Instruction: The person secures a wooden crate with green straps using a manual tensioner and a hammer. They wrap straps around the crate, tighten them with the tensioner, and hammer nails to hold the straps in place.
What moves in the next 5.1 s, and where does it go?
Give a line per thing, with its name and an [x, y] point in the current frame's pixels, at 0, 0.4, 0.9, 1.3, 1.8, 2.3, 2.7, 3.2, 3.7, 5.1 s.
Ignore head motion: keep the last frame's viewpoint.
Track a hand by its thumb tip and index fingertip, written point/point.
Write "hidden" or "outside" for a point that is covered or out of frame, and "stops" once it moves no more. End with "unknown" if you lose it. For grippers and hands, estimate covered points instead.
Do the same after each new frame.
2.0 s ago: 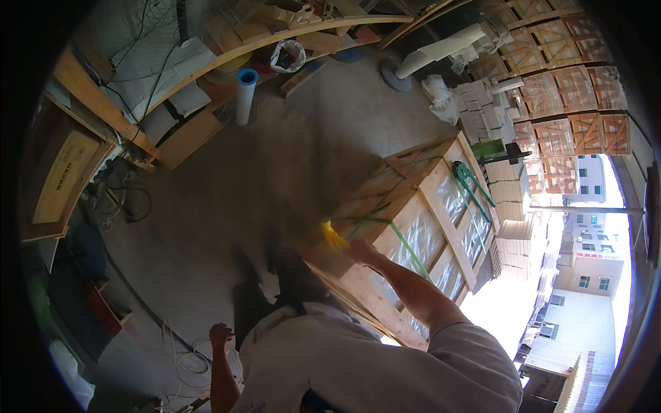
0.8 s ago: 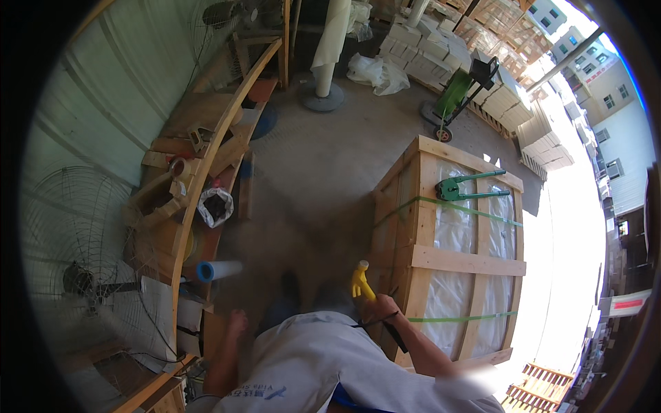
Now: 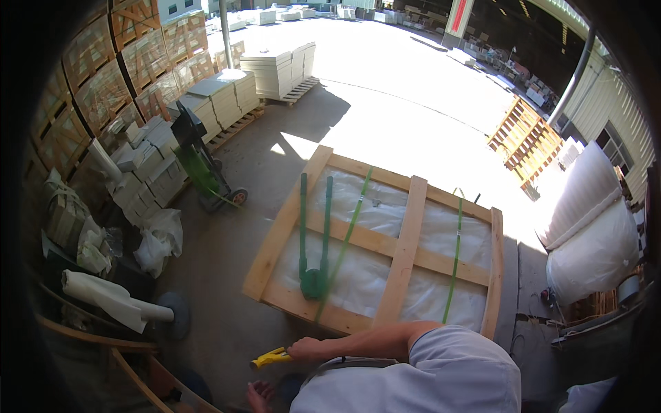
yellow claw hammer with black grip: [284, 355] [246, 336] [245, 322] [256, 313] [255, 308] [253, 311] [233, 315] [236, 303] [316, 339] [389, 302]
left hand: [248, 384]/[260, 384] [238, 337]/[244, 343] [230, 310]/[234, 312] [244, 296]/[248, 299] [248, 292]/[251, 295] [246, 294]/[250, 297] [220, 301]/[223, 304] [218, 284]/[221, 283] [297, 307]/[298, 306] [375, 317]/[369, 305]
right hand: [296, 360]/[299, 356] [262, 341]/[265, 340] [264, 339]/[278, 338] [268, 330]/[284, 335] [261, 323]/[276, 331] [259, 327]/[274, 334] [249, 336]/[264, 337] [257, 333]/[268, 334] [331, 371]/[340, 368] [377, 342]/[383, 345]

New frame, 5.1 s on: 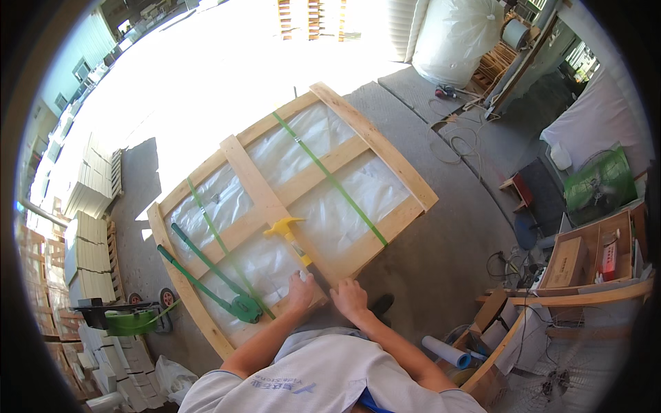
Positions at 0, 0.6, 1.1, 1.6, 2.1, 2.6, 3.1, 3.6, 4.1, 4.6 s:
green strap tensioner: hidden hidden hidden [310, 102] [310, 102] [310, 102] [310, 102] [310, 102] [310, 102] [312, 120]
left hand: [309, 276]/[297, 271] [377, 250]/[364, 238] [396, 182]/[384, 174] [392, 172]/[376, 165] [398, 172]/[384, 161] [402, 175]/[387, 164] [394, 160]/[386, 164] [369, 110]/[371, 117] [330, 108]/[332, 118] [323, 114]/[327, 118]
right hand: [333, 290]/[342, 286] [450, 303]/[447, 306] [471, 240]/[467, 243] [486, 257]/[484, 262] [482, 151]/[482, 154] [445, 127]/[446, 131] [410, 97]/[411, 100] [341, 73]/[343, 77] [307, 76]/[307, 80] [310, 101]/[310, 101]

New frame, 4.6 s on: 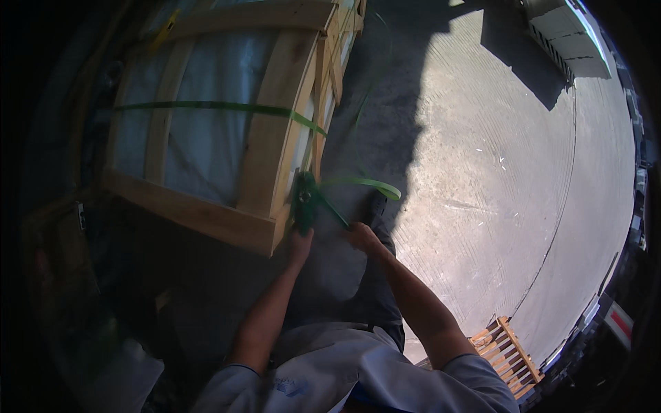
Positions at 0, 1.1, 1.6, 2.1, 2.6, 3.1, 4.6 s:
green strap tensioner: [305, 200] [298, 212] [302, 209] [306, 203] [301, 199] stops
green plastic strap with loose end: [356, 182] [356, 182] [356, 182] [366, 164] [369, 146] stops
left hand: [311, 228]/[306, 227] [308, 235]/[300, 231] [307, 231]/[302, 233] [322, 249]/[310, 241] [263, 106]/[240, 105] [268, 111]/[245, 107] [276, 114]/[256, 106]
right hand: [339, 235]/[345, 237] [310, 255]/[320, 264] [342, 240]/[349, 242] [303, 164]/[312, 166] [320, 151]/[326, 149] outside [367, 160]/[363, 159]

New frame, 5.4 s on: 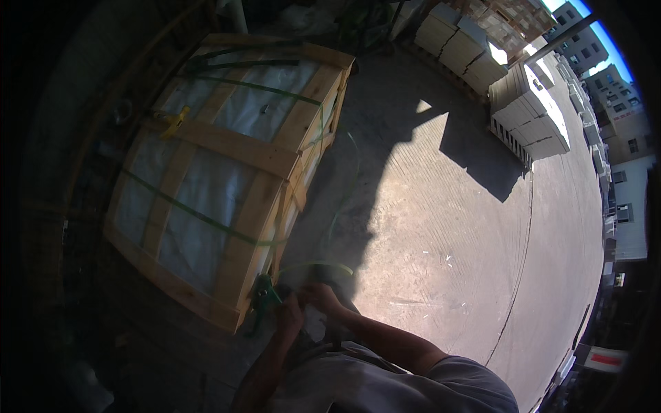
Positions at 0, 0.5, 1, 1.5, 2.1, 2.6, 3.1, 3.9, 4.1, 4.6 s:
green plastic strap with loose end: [316, 263] [301, 262] [312, 265] [284, 273] [317, 275] [312, 256] stops
left hand: [304, 300]/[297, 299] [294, 292]/[289, 288] [274, 282]/[267, 277] [272, 279]/[267, 275] [273, 277]/[268, 276] [263, 268]/[258, 263] [240, 216]/[227, 208] [251, 214]/[234, 209] [253, 214]/[235, 209] [249, 209]/[236, 208]
right hand: [300, 295]/[300, 291] [295, 284]/[295, 284] [277, 257]/[279, 261] [274, 262]/[274, 264] [272, 269]/[273, 267] [327, 266]/[329, 263] [347, 249]/[344, 249] [270, 73]/[273, 69] [261, 82]/[268, 81] [293, 57]/[306, 60]

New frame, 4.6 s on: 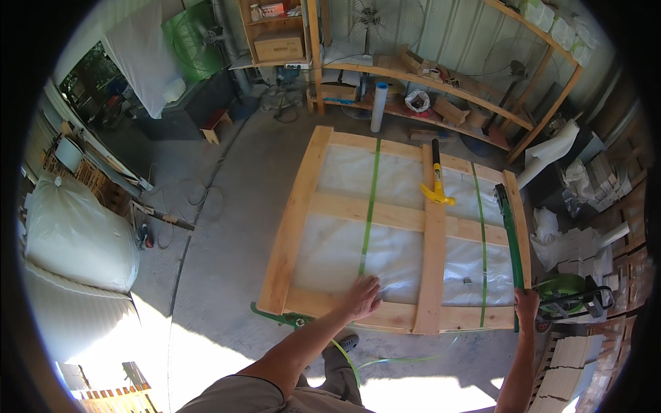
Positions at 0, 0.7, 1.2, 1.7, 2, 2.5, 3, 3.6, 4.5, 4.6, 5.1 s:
green long-handled strap crimper: [511, 232] [319, 295] [273, 365] [373, 373] [463, 400] [407, 388] [348, 357] [331, 359] [328, 345] [330, 345] [336, 345]
left hand: [378, 300]/[377, 287] [280, 325]/[277, 327] [239, 375]/[237, 374] [321, 390]/[320, 384] [317, 378]/[319, 373] [303, 379]/[299, 378] [335, 383]/[324, 368] [322, 369]/[317, 371] [334, 368]/[330, 369] [335, 369]/[332, 369] [337, 367]/[333, 364]
right hand: [518, 289]/[517, 300] [356, 409]/outside [309, 389]/[313, 390] [390, 371]/[395, 381] [483, 407]/outside [418, 392]/[422, 401] [359, 365]/[364, 373] [340, 370]/[346, 378] [328, 346]/[335, 357] stops

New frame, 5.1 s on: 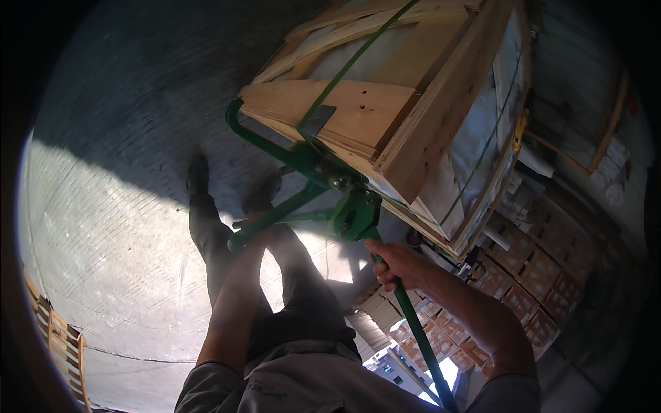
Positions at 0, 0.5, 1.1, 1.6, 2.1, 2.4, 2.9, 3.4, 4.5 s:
green long-handled strap crimper: [351, 225] [353, 220] [351, 219] [343, 227] [326, 215] [310, 211] [334, 227] [347, 216] [471, 288]
left hand: [268, 219]/[263, 213] [272, 216]/[267, 213] [275, 224]/[267, 228] [268, 252]/[257, 254] [257, 255]/[248, 250] [267, 278]/[254, 276] [261, 255]/[250, 257] [251, 241]/[240, 232] [432, 90]/[446, 52]
right hand: [370, 241]/[368, 259] [373, 234]/[377, 252] [442, 388]/[440, 384] [364, 392]/[367, 390] [288, 347]/[293, 347] [246, 313]/[249, 311] [355, 385]/[354, 373] [471, 338]/[465, 330] [387, 380]/[387, 386]

